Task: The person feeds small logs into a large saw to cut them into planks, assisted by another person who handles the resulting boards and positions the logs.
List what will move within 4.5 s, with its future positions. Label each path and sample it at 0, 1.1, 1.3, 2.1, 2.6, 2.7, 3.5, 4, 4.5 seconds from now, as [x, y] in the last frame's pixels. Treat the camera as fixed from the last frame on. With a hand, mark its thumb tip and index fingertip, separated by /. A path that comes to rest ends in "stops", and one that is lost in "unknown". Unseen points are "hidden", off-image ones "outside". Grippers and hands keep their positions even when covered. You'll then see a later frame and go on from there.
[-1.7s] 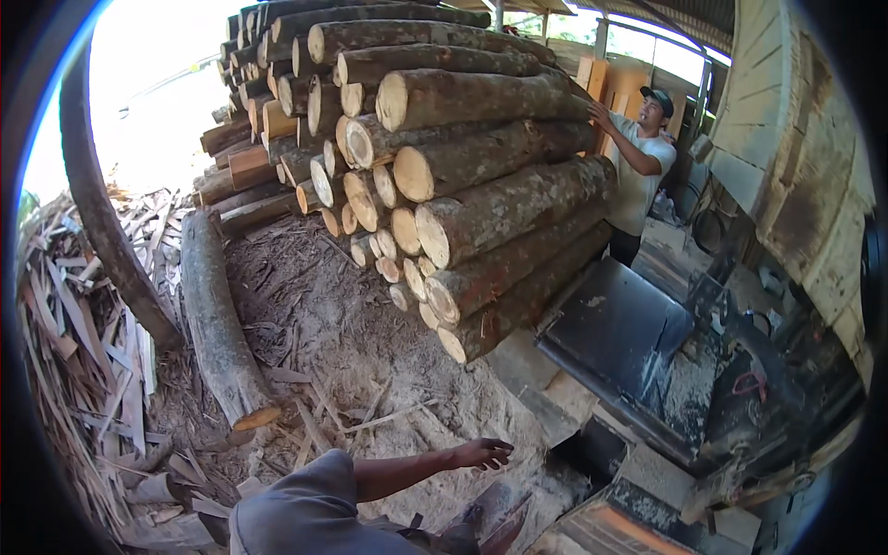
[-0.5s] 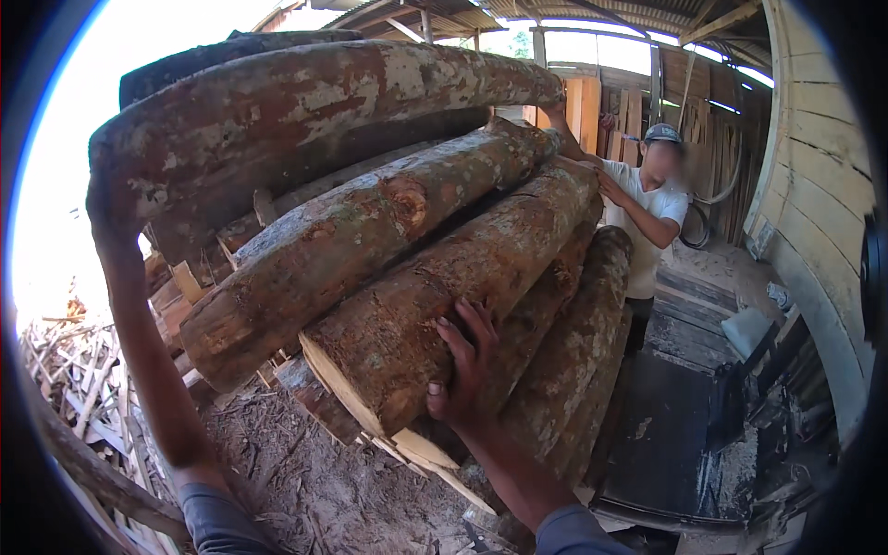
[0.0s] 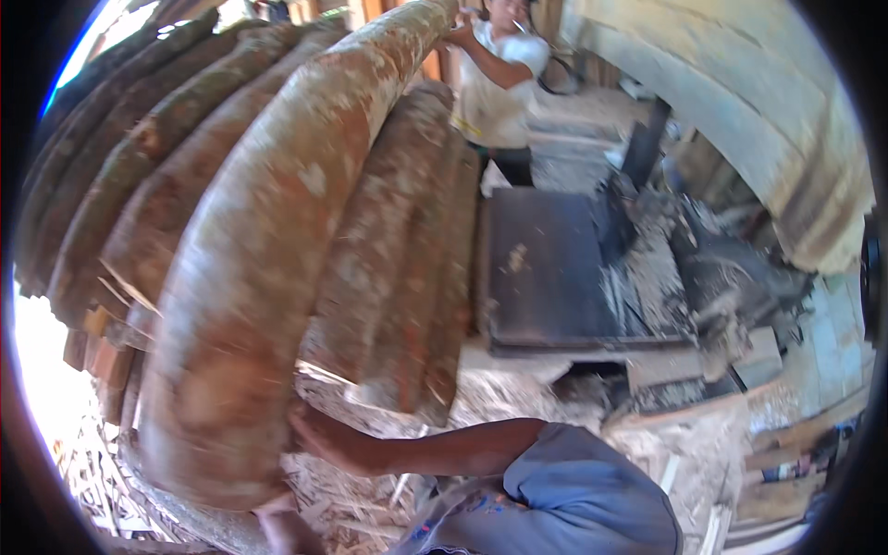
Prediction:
lichen-spotted log: [284, 208] [652, 240] [652, 240] [652, 240] [652, 240] [652, 240] [652, 240] [652, 240] [650, 289]
left hand: [263, 452]/[245, 415] [603, 514]/[602, 517] [621, 549]/[615, 548] outside outside [633, 546]/[628, 544] [534, 503]/[531, 505] [554, 432]/[546, 437] [602, 338]/[574, 341]
right hand: [300, 402]/[265, 384] [618, 517]/[606, 511] [631, 538]/[607, 543] outside outside [661, 536]/[663, 534] [635, 462]/[633, 464] [624, 438]/[624, 439] [629, 334]/[616, 342]

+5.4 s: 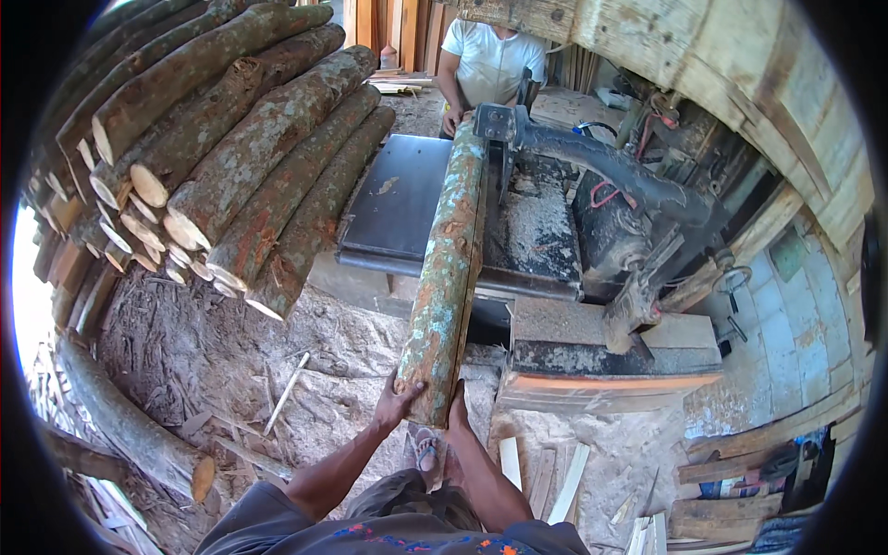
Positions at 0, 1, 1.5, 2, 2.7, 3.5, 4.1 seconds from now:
lichen-spotted log: [450, 264] [406, 452] [431, 240] [476, 147] [476, 147] [476, 147] [454, 197]
bark-covered wood slab: hidden [477, 419] [488, 387] [492, 483] hidden hidden hidden
left hand: [422, 386]/[402, 369] [372, 530]/[399, 524] [373, 321]/[403, 333] [491, 355]/[501, 341] [448, 461]/[445, 446] [406, 423]/[400, 426] [433, 261]/[425, 262]
right hand: [461, 383]/[436, 381] [489, 552]/outside outside outside [482, 537]/[483, 536] [488, 404]/[488, 410] [464, 263]/[473, 270]

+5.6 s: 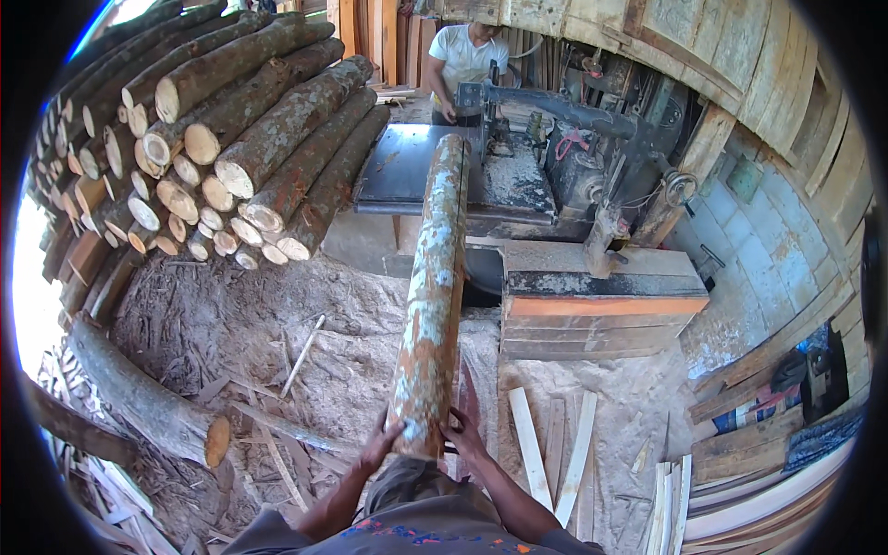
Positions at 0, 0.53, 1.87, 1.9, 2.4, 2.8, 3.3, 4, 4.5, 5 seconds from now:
lichen-spotted log: [434, 284] [447, 249] hidden hidden [480, 122] [480, 122] [480, 122] [474, 181] [477, 218] [476, 292]
bark-covered wood slab: [459, 284] [510, 317] hidden hidden hidden hidden hidden hidden hidden hidden
left hand: [403, 425]/[391, 406] [432, 400]/[425, 387] [528, 473]/[534, 470] [531, 455]/[534, 452] [399, 379]/[393, 376] [393, 395]/[383, 400] [459, 203]/[450, 212] [459, 252]/[452, 258] [454, 319]/[449, 321] [441, 403]/[440, 398]
right hand: [441, 423]/[453, 409] [538, 476]/[538, 489] outside [536, 533]/[530, 535] [520, 422]/[520, 427] [497, 387]/[498, 389] [503, 191]/[500, 202] [486, 246]/[490, 255] [488, 321]/[490, 324] [471, 407]/[472, 395]

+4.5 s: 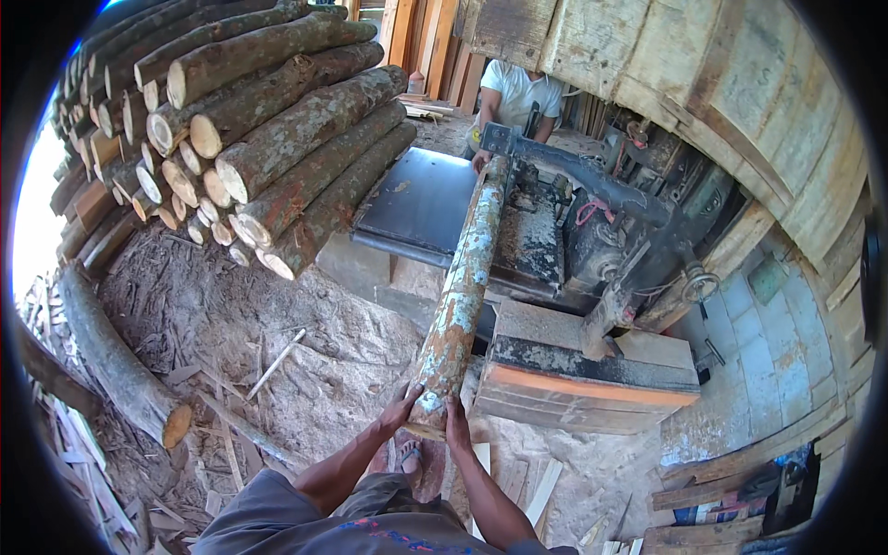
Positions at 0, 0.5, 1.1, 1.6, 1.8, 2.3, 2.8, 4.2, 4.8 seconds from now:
lichen-spotted log: [466, 284] [440, 376] [398, 322] [468, 122] [468, 122] [468, 122] [468, 122] [482, 223] [463, 299]
bark-covered wood slab: hidden [427, 343] [390, 309] [330, 359] [306, 265] [241, 301] [235, 270] [388, 209] [388, 209]
thin bark-edged board: hidden hidden hidden hidden hidden hidden hidden [462, 242] [441, 298]
left hand: [418, 386]/[416, 381] [382, 471]/[386, 460] [347, 447]/[349, 440] [265, 549]/[270, 551] [293, 534]/[280, 527] [100, 445]/[109, 422] unknown
right hand: [452, 398]/[457, 395] [412, 480]/[419, 463] [381, 447]/[402, 432] [374, 307]/[356, 320] [297, 264]/[295, 265] [276, 271]/[264, 258] [178, 296]/[164, 277] [471, 306]/[478, 310] [446, 407]/[456, 398]

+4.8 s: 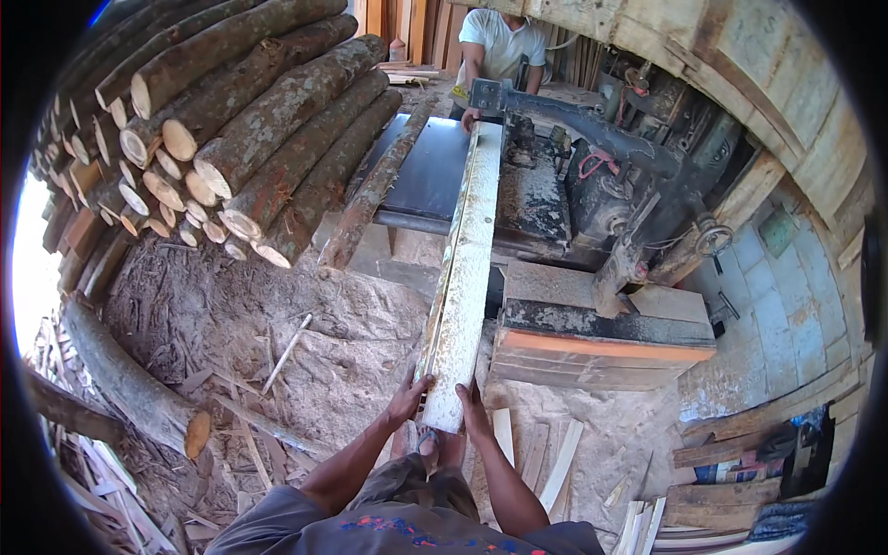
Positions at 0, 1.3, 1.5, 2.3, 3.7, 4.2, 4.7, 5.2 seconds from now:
lichen-spotted log: [468, 271] [501, 360] [540, 425] [611, 483] stops
thin bark-edged board: [445, 271] [480, 201] [480, 201] hidden [459, 150] [451, 195] [440, 290] [499, 492]
left hand: [432, 376]/[425, 367] [423, 267]/[429, 278] [489, 338]/[500, 337] [424, 467]/[423, 462] [456, 228]/[449, 235] [457, 307]/[447, 307] [435, 394]/[429, 383] [454, 540]/[458, 532]
right hand: [461, 386]/[471, 374] [452, 547]/[446, 553] outside [467, 523]/[467, 525] [449, 248]/[461, 265] [436, 342]/[447, 356] [417, 436]/[427, 442] outside

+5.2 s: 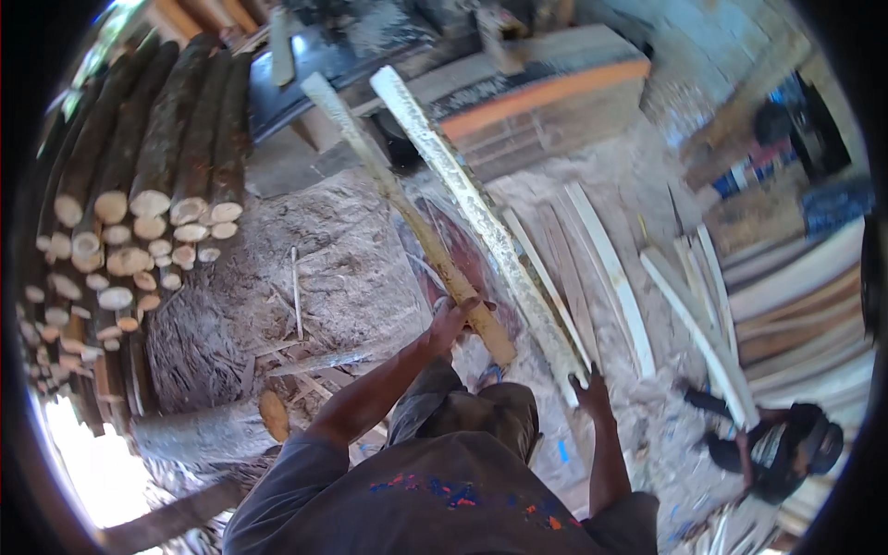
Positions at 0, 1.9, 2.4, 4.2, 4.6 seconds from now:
bark-covered wood slab: [280, 49] [280, 49] [280, 49] [280, 49] [297, 21]
thin bark-edged board: [483, 225] hidden hidden [521, 157] hidden
thin wood sliver: hidden [340, 66] [317, 210] hidden hidden
left hand: [477, 300]/[482, 294] [317, 113]/[326, 129] [355, 224]/[356, 222] [336, 227]/[342, 238] [333, 172]/[333, 166]
right hand: [572, 377]/[596, 363] [354, 90]/[362, 86] [342, 239]/[347, 247] [431, 205]/[440, 210] [333, 67]/[349, 67]

